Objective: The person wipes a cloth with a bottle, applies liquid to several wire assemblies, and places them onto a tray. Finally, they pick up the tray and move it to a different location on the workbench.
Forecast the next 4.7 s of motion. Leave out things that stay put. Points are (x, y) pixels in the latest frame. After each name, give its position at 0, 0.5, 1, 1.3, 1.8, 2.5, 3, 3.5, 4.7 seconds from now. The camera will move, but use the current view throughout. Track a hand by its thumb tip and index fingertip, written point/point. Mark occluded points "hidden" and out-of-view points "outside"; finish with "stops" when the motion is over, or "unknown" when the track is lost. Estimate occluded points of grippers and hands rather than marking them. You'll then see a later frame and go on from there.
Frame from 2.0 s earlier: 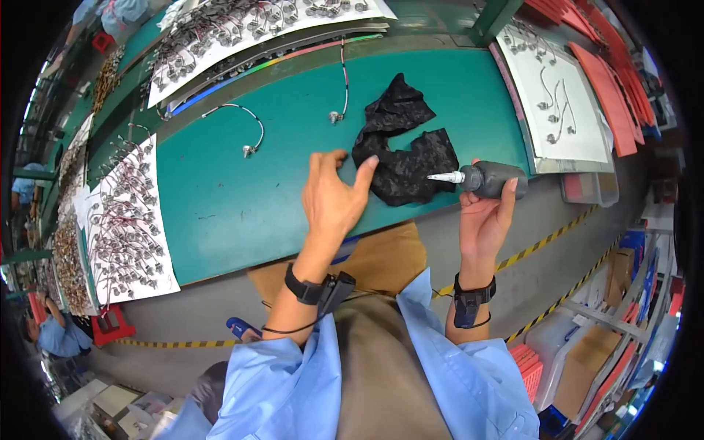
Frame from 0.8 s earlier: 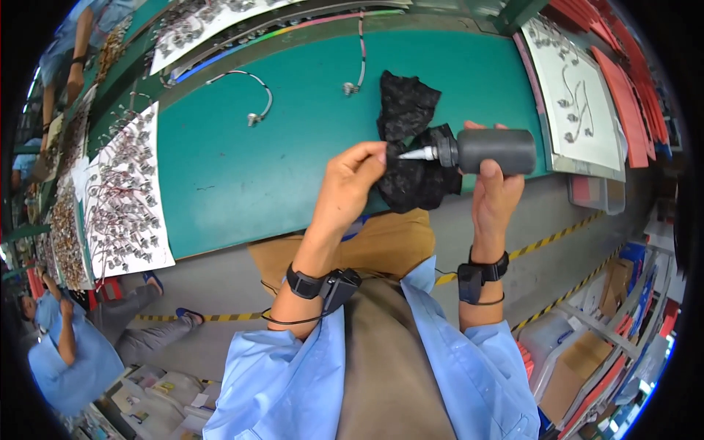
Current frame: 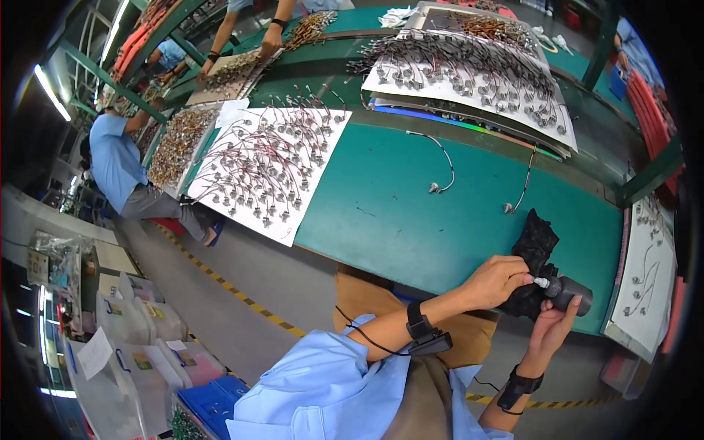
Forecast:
black cloth: (533, 253) (541, 268) (584, 237) (580, 211) (573, 200) stops
dark squeeze bottle with nozzle: (565, 294) (565, 303) (593, 314) (595, 327) (582, 277) (504, 155) (496, 164) (505, 160) (495, 161)
left hand: (531, 278)/(520, 279) (545, 309)/(538, 302) (595, 246)/(587, 247) (594, 256)/(589, 233) (442, 191)/(439, 180) (437, 162)/(437, 156) stops
right hand: (581, 299)/(571, 282) (582, 295)/(567, 297) (602, 315)/(590, 300) (607, 329)/(595, 311) (601, 288)/(587, 261) (506, 157)/(518, 137) (493, 171)/(515, 147) (506, 163)/(522, 144) (491, 162)/(516, 141)

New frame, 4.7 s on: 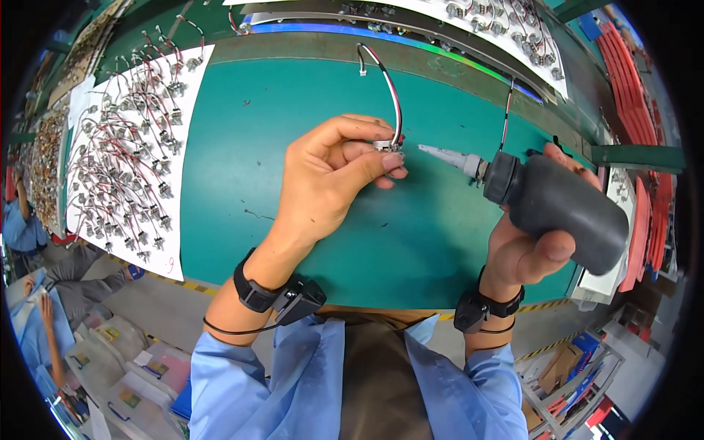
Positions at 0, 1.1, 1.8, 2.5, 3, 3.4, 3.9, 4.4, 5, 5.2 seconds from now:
dark squeeze bottle with nozzle: (553, 205) (532, 213) (534, 211) (524, 208) (526, 205) (533, 206) stops
right hand: (568, 250)/(585, 154) (509, 278)/(581, 180) (530, 276)/(574, 174) (514, 258)/(561, 169) (509, 277)/(562, 173) (508, 272)/(569, 177) (515, 284)/(573, 179) (508, 293)/(572, 178) (512, 292)/(572, 172) (514, 292)/(575, 174)

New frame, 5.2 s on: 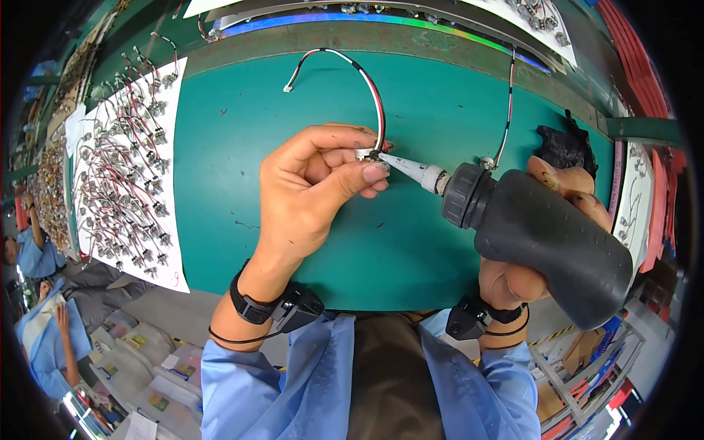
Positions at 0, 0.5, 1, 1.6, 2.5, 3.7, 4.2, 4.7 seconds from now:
dark squeeze bottle with nozzle: (537, 229) (538, 232) (537, 231) (542, 228) (551, 221) (541, 135) (533, 139) (527, 138)
wire assembly with metal potentiometer: (368, 80) (368, 82) (368, 80) (370, 82) (376, 82) (397, 91) stops
left hand: (371, 169)/(369, 138) (375, 171)/(371, 142) (374, 168)/(371, 141) (372, 169)/(371, 142) (371, 164)/(376, 143) (370, 160)/(388, 138) (371, 163)/(383, 140) (372, 168)/(380, 139)
right hand: (501, 336)/(595, 187) (506, 338)/(595, 195) (492, 336)/(592, 195) (501, 326)/(591, 180) (509, 312)/(590, 181) (590, 134)/(538, 100) (577, 136)/(533, 99) (571, 132)/(524, 97)

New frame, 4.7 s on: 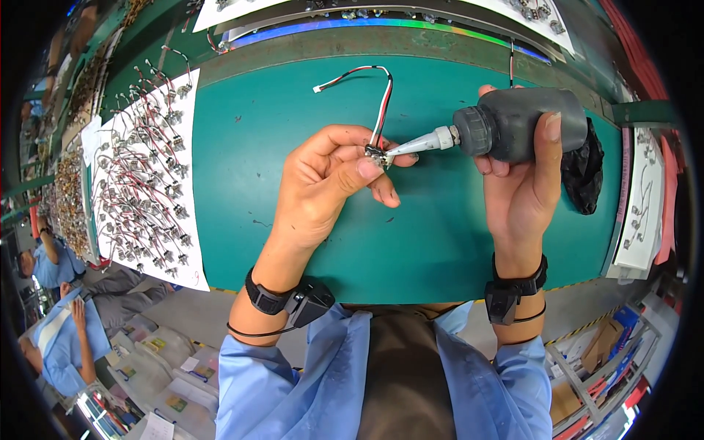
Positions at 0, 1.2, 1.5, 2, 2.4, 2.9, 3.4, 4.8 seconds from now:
dark squeeze bottle with nozzle: (515, 125) (518, 128) (540, 125) (547, 111) (554, 108) (586, 223) (579, 224) (571, 226)
wire assembly with metal potentiometer: (387, 95) (372, 87) (368, 85) (375, 83) (381, 83) (420, 117) (439, 146) (432, 171)
left hand: (371, 163)/(377, 137) (373, 163)/(369, 138) (371, 161)/(370, 138) (377, 166)/(373, 141) (386, 170)/(379, 146) (413, 200)/(412, 181) (427, 214)/(429, 197) (432, 230)/(427, 220)
right hand: (556, 115)/(510, 87) (557, 121)/(515, 90) (580, 123)/(540, 89) (581, 106)/(536, 90) (586, 109)/(542, 94) (613, 247)/(572, 214) (603, 265)/(570, 229) (563, 305)/(552, 281)

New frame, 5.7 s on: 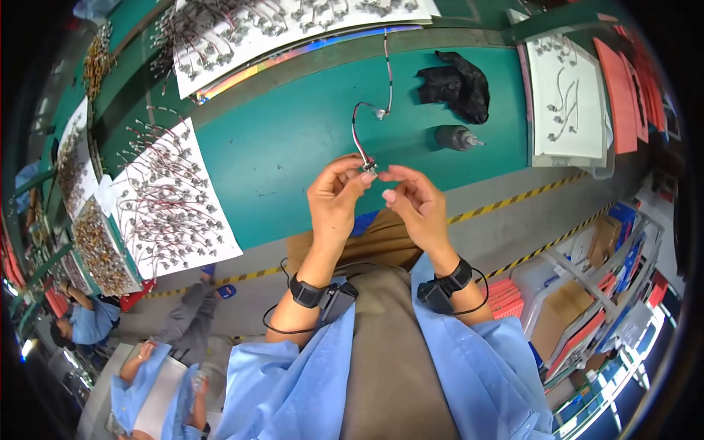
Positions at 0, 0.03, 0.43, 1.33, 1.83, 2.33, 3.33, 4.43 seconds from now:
wire assembly with metal potentiometer: (354, 132) (357, 132) (431, 156) (564, 148) (580, 107) (575, 107) (566, 120) (602, 124)
wire assembly with metal potentiometer: (391, 77) (391, 77) (391, 77) (391, 77) (391, 77) (395, 81) (415, 76) (576, 84)
left hand: (367, 178)/(362, 166) (373, 181)/(369, 168) (491, 226)/(496, 212) (496, 197)/(483, 188) (410, 138)/(396, 124) (409, 117)/(406, 104) (465, 102)/(456, 92) (598, 112)/(598, 105)
right hand: (390, 191)/(392, 168) (394, 196)/(396, 171) (500, 239)/(503, 208) (612, 193)/(611, 177) (612, 134)/(610, 126) (602, 127)/(600, 121) (602, 137)/(600, 133) (620, 129)/(622, 131)

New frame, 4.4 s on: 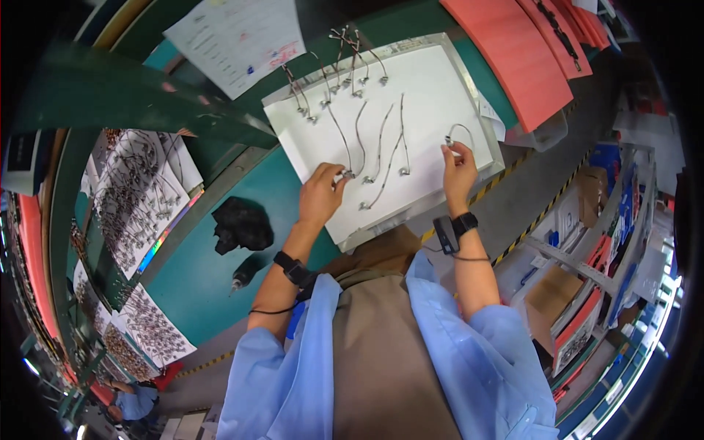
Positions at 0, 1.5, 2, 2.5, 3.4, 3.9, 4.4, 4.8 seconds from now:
wire assembly with metal potentiometer: (342, 141) (337, 123) (354, 140) (354, 140) hidden hidden hidden hidden
left hand: (347, 185)/(344, 175) (349, 151)/(341, 140) (334, 245)/(324, 244) (328, 382)/(327, 379) (301, 429)/(288, 422) (278, 425)/(263, 421) (253, 438)/(241, 430) (241, 439)/(230, 431)
right hand: (447, 150)/(455, 147) (447, 147)/(456, 138) (451, 185)/(458, 172) (360, 344)/(356, 335) (292, 418)/(293, 414) (267, 413)/(269, 412) (245, 425)/(245, 425) (234, 427)/(235, 426)

